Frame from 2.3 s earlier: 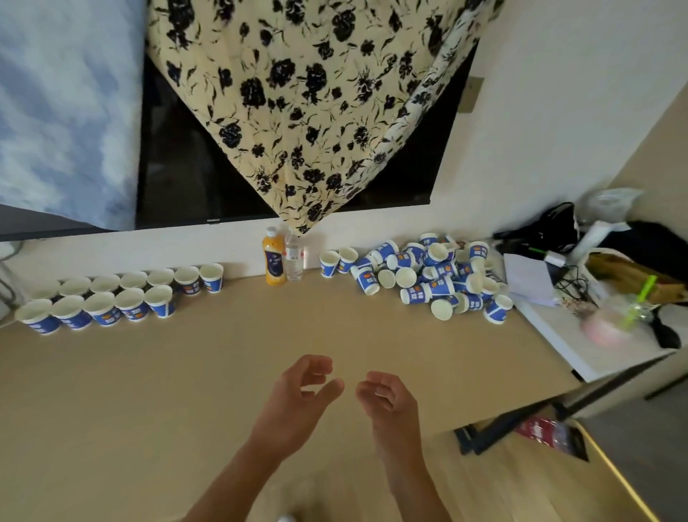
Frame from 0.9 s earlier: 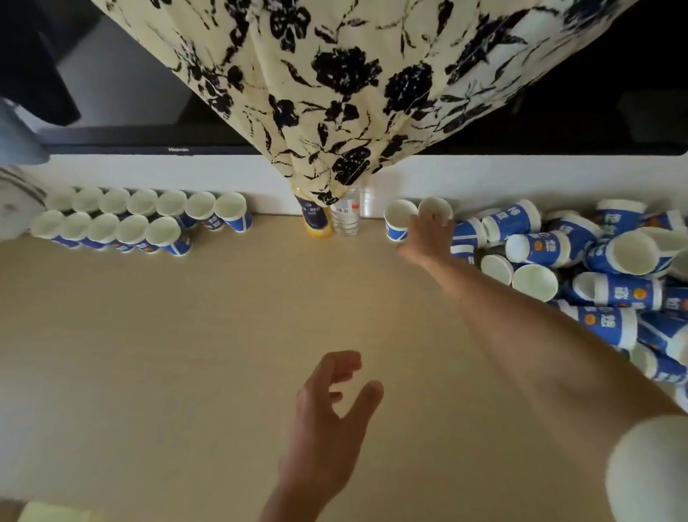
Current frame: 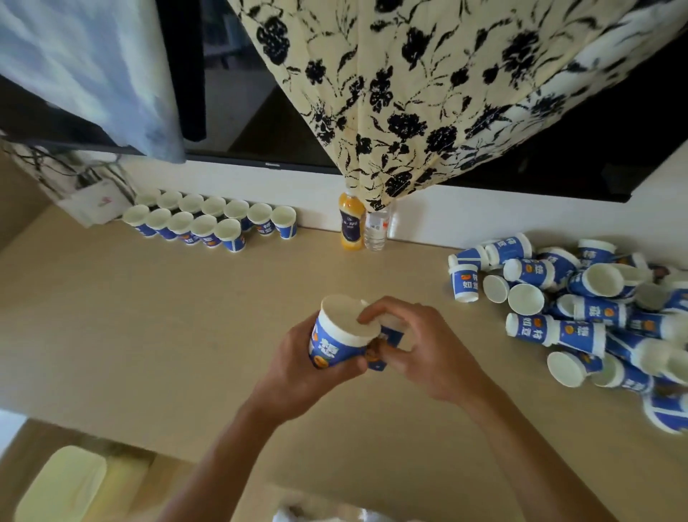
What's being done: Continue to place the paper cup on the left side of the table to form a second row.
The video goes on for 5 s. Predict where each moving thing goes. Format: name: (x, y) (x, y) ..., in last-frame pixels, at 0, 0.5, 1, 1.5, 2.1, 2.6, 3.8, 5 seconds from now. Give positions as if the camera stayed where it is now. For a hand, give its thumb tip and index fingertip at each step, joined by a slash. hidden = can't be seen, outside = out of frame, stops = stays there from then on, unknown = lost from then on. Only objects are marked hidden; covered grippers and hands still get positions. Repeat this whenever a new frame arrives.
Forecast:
blue and white paper cup: (339, 333) (212, 383) (189, 344) (183, 288) (199, 278) (200, 263) (279, 251) (282, 241)
blue and white paper cup: (384, 347) (183, 418) (212, 360) (231, 279) (246, 240) (253, 235) stops
left hand: (365, 365)/(352, 336) (162, 447)/(204, 389) (147, 367)/(178, 371) (182, 295)/(164, 278) (197, 285)/(182, 266) (195, 267)/(187, 251) (229, 285)/(221, 260) (233, 288)/(228, 272)
right hand: (377, 347)/(363, 323) (203, 429)/(278, 317) (227, 373)/(259, 319) (232, 298)/(257, 270) (243, 255)/(264, 240) (249, 249)/(270, 234) (258, 257)/(281, 243) (281, 281)/(304, 267)

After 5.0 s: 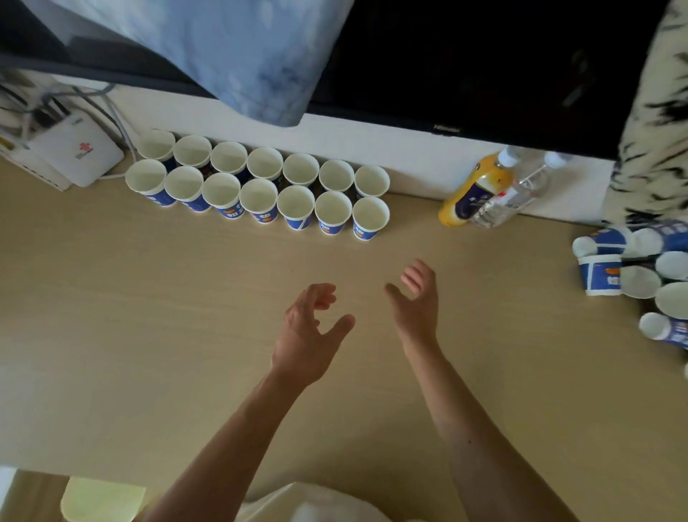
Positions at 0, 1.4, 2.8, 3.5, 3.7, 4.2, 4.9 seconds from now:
left hand: (351, 317)/(336, 290) outside outside outside outside outside outside
right hand: (387, 286)/(413, 264) (666, 486)/outside outside outside outside outside outside

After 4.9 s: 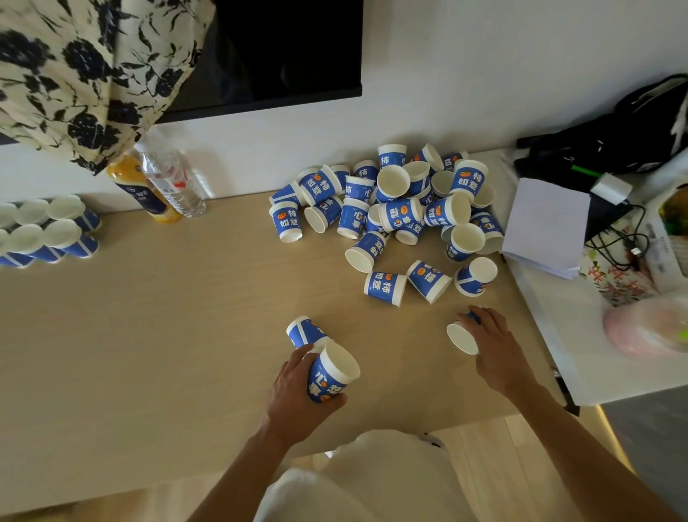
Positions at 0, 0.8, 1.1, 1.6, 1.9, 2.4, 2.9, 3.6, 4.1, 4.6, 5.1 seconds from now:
blue and white paper cup: (332, 372) (282, 349) (207, 368) outside outside outside outside outside outside stops
blue and white paper cup: (466, 335) (421, 313) (339, 316) (142, 405) (45, 442) outside outside outside outside outside outside
left hand: (347, 397)/(325, 351) (299, 364)/(281, 354) (222, 383)/(198, 357) outside outside outside outside outside outside outside outside
right hand: (485, 366)/(461, 322) (406, 337)/(424, 301) (324, 342)/(341, 307) (113, 440)/(149, 387) (11, 484)/(59, 419) outside outside outside outside outside outside

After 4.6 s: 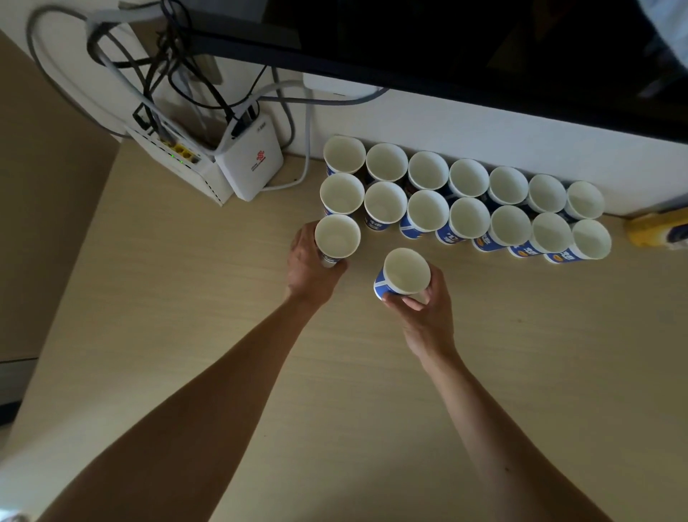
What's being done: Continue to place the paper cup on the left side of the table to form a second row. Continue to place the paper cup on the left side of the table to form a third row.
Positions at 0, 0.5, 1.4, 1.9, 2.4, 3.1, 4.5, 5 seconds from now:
blue and white paper cup: (402, 274) (389, 253) stops
left hand: (344, 261)/(323, 230) (331, 298)/(294, 255) (371, 357)/(344, 317) (608, 471)/(569, 423) outside outside outside outside
right hand: (384, 294)/(410, 265) (373, 271)/(397, 245) (404, 317)/(440, 287) (593, 476)/(638, 457) outside outside unknown

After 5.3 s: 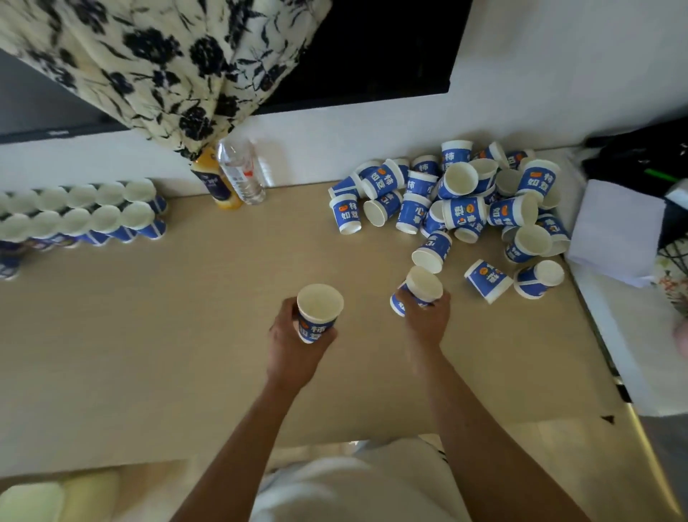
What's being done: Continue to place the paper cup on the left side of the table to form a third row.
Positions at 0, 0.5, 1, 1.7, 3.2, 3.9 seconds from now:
blue and white paper cup: (318, 312) (135, 398) outside outside outside outside
blue and white paper cup: (416, 291) (256, 339) (113, 401) (16, 319) (18, 256) (15, 256)
left hand: (334, 334)/(308, 303) (168, 414)/(122, 383) outside outside outside outside
right hand: (397, 295)/(425, 288) (235, 358)/(268, 328) (95, 426)/(123, 385) (2, 338)/(27, 305) (15, 272)/(32, 246) outside

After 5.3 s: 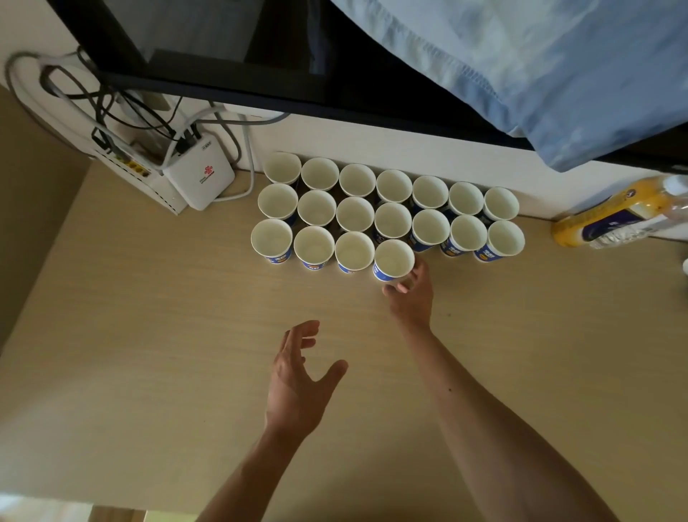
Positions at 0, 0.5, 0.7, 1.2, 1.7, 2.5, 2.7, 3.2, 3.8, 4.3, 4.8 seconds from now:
left hand: (344, 364)/(319, 327) (412, 369)/(398, 332) (517, 396)/(504, 354) outside outside outside outside outside outside outside outside
right hand: (386, 288)/(405, 258) (462, 362)/(502, 339) (537, 395)/(590, 379) outside outside outside outside outside outside outside outside

